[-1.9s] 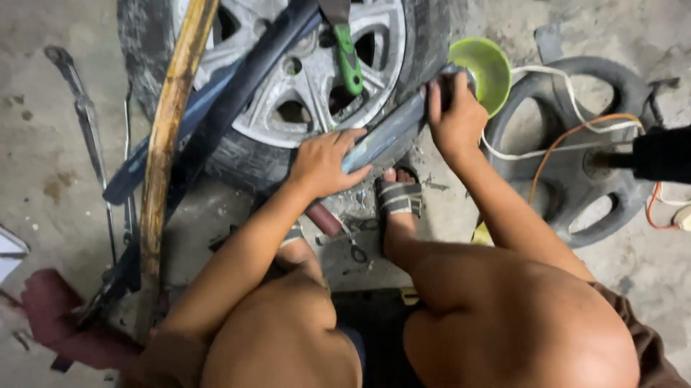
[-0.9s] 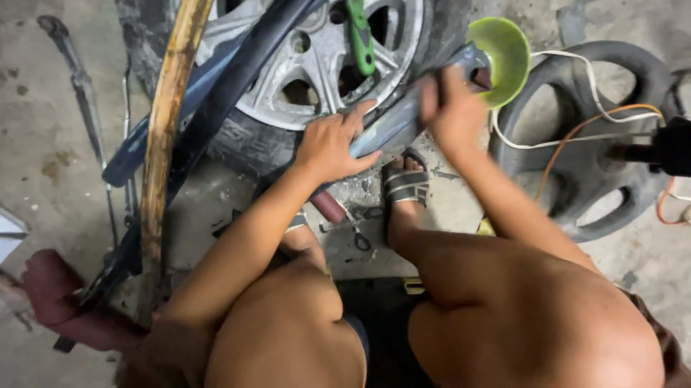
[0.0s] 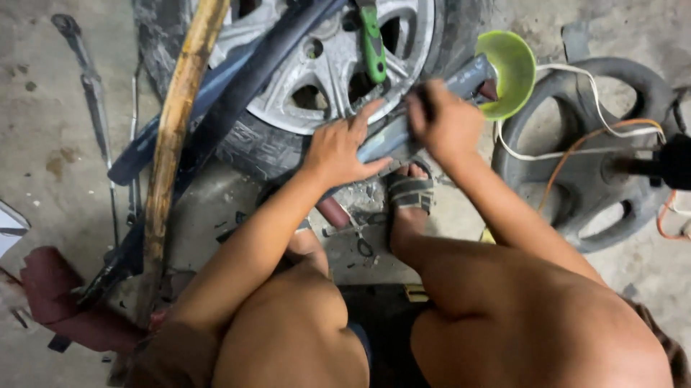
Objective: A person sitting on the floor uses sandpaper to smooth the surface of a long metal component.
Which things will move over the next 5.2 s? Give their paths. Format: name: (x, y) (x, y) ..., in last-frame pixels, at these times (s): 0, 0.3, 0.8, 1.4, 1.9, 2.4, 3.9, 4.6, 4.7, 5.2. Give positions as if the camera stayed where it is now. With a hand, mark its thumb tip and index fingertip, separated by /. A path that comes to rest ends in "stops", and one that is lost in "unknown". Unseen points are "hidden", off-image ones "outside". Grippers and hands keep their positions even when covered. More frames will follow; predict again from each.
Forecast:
long grey metal component: (415, 116) (418, 114) (417, 114) (417, 112) (427, 99) (416, 114) (414, 112) (425, 97) stops
small folded maroon sandpaper piece: (422, 105) (419, 109) (416, 106) (425, 97) (399, 127) (449, 91) (434, 96) (409, 115) stops
left hand: (390, 161)/(378, 97) (388, 159)/(379, 96) (386, 161)/(379, 100) (385, 155)/(370, 94) (389, 161)/(371, 85) (390, 167)/(377, 95) (389, 156)/(373, 87) (390, 146)/(393, 107) (390, 146)/(393, 106) (390, 145)/(380, 99)
right hand: (409, 100)/(425, 98) (405, 106)/(420, 102) (406, 106)/(422, 101) (414, 95)/(430, 93) (390, 124)/(402, 124) (432, 81)/(447, 80) (425, 89)/(439, 77) (401, 117)/(410, 95) (401, 121)/(409, 99) (404, 119)/(413, 104)

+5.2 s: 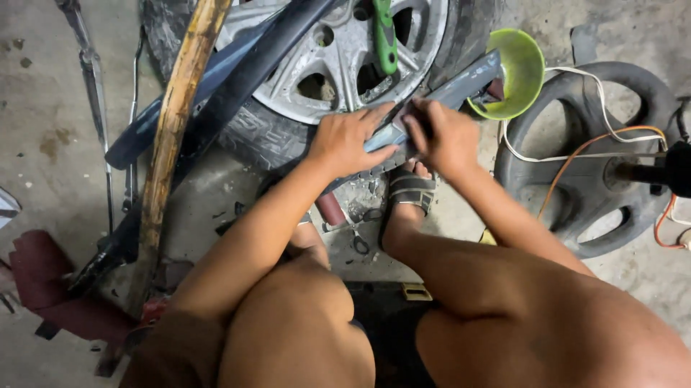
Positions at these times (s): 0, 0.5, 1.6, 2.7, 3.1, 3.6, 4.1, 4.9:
long grey metal component: (436, 98) (425, 108) (422, 113) (420, 112) (419, 109) (425, 102) (425, 102) (415, 110)
small folded maroon sandpaper piece: (417, 119) (473, 79) (463, 82) (451, 95) (443, 101) (415, 115) (413, 108) (432, 97)
left hand: (394, 145)/(386, 97) (390, 149)/(385, 100) (385, 150)/(377, 119) stops
right hand: (411, 119)/(421, 104) (467, 78)/(483, 66) (454, 78)/(467, 66) (447, 89)/(461, 78) (439, 96)/(444, 91) (412, 112)/(425, 97) (414, 104)/(426, 92) (433, 97)/(444, 82)

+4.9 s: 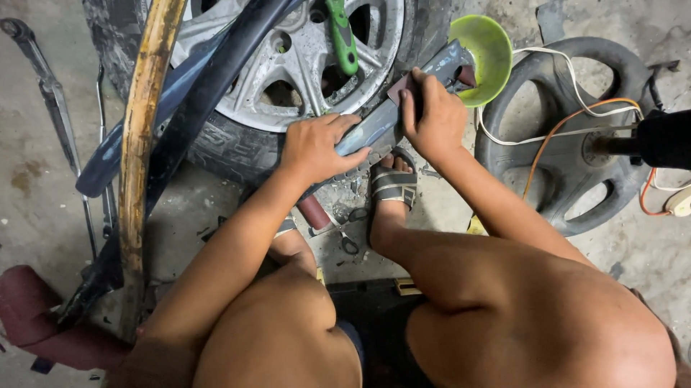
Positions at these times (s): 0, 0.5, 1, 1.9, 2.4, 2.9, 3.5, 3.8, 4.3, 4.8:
small folded maroon sandpaper piece: (407, 91) (406, 94) (407, 98) (405, 98) (452, 55) (448, 53) (443, 57) (447, 51) (451, 51) (436, 69)
right hand: (409, 91)/(417, 74) (408, 101)/(415, 73) (390, 131)/(420, 74) (403, 132)/(402, 88) (448, 85)/(455, 51) (444, 80)/(453, 48) (437, 78)/(453, 51) (438, 77)/(458, 48) (444, 71)/(463, 42) (433, 86)/(448, 59)

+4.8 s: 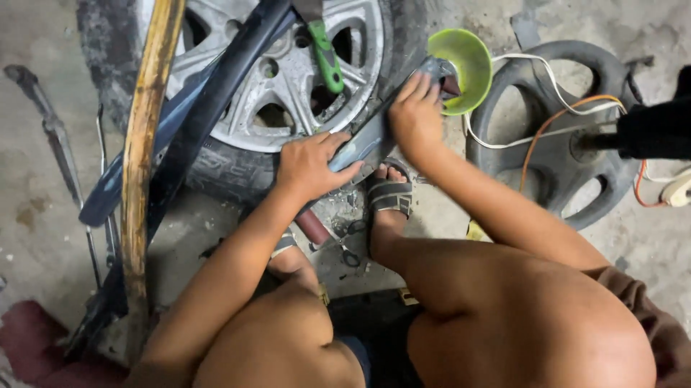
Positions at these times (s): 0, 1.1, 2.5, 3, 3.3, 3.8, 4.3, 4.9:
long grey metal component: (381, 121) (380, 120) (383, 113) (375, 120) (368, 139) (371, 134) (374, 130) (376, 128)
small folded maroon sandpaper piece: (413, 82) (417, 70) (422, 88) (423, 107) (440, 109) (402, 107) (393, 105) (400, 102)
left hand: (356, 160)/(344, 133) (352, 160)/(339, 132) (355, 164)/(340, 141) (346, 172)/(337, 148) (335, 186)/(329, 152) (356, 167)/(372, 135) (356, 169)/(357, 134) (356, 169)/(355, 128)
right hand: (413, 98)/(423, 72) (420, 93)/(426, 63) (427, 120)/(427, 85) (433, 130)/(425, 104) (446, 119)/(443, 96) (407, 129)/(402, 99) (400, 126)/(386, 101) (401, 121)/(390, 98)

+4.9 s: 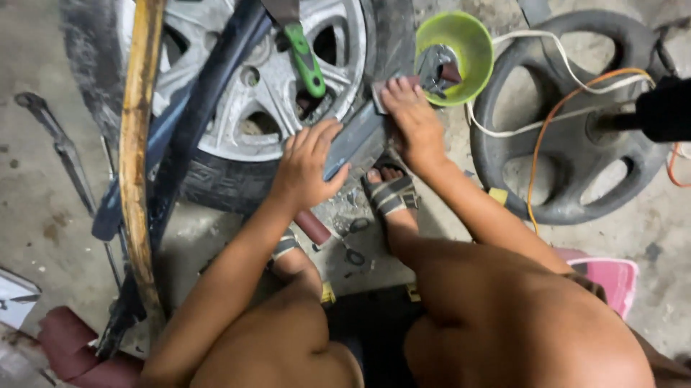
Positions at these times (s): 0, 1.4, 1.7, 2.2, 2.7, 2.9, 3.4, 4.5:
small folded maroon sandpaper piece: (391, 92) (402, 141) (408, 126) (398, 143) (387, 160) (383, 170) (404, 192) (402, 98)
right hand: (393, 112)/(379, 88) (416, 148)/(396, 102) (420, 131)/(403, 80) (409, 148)/(388, 98) (397, 169)/(370, 120) (390, 177)/(356, 135) (413, 181)/(392, 152) (394, 104)/(408, 84)

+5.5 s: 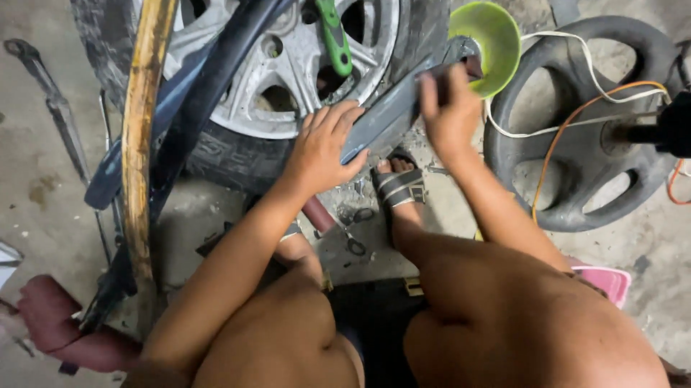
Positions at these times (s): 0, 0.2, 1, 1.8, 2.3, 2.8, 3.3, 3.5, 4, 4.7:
small folded maroon sandpaper piece: (437, 83) (439, 89) (394, 123) (469, 86) (435, 57) (403, 77) (402, 83) (407, 73) (409, 75) (415, 72)
left hand: (368, 149)/(364, 110) (368, 149)/(361, 116) (369, 147)/(360, 116) (363, 145)/(358, 113) (361, 147)/(356, 116) (361, 145)/(355, 113) (366, 144)/(348, 123) (368, 143)/(346, 114) (366, 139)/(348, 106) (366, 136)/(345, 98)
right hand: (420, 78)/(436, 85) (409, 87)/(426, 99) (378, 124)/(396, 133) (464, 77)/(462, 96) (423, 51)/(445, 45) (385, 71)/(400, 68) (384, 76)/(402, 77) (392, 66)/(407, 63) (395, 70)/(412, 70) (404, 66)/(417, 68)

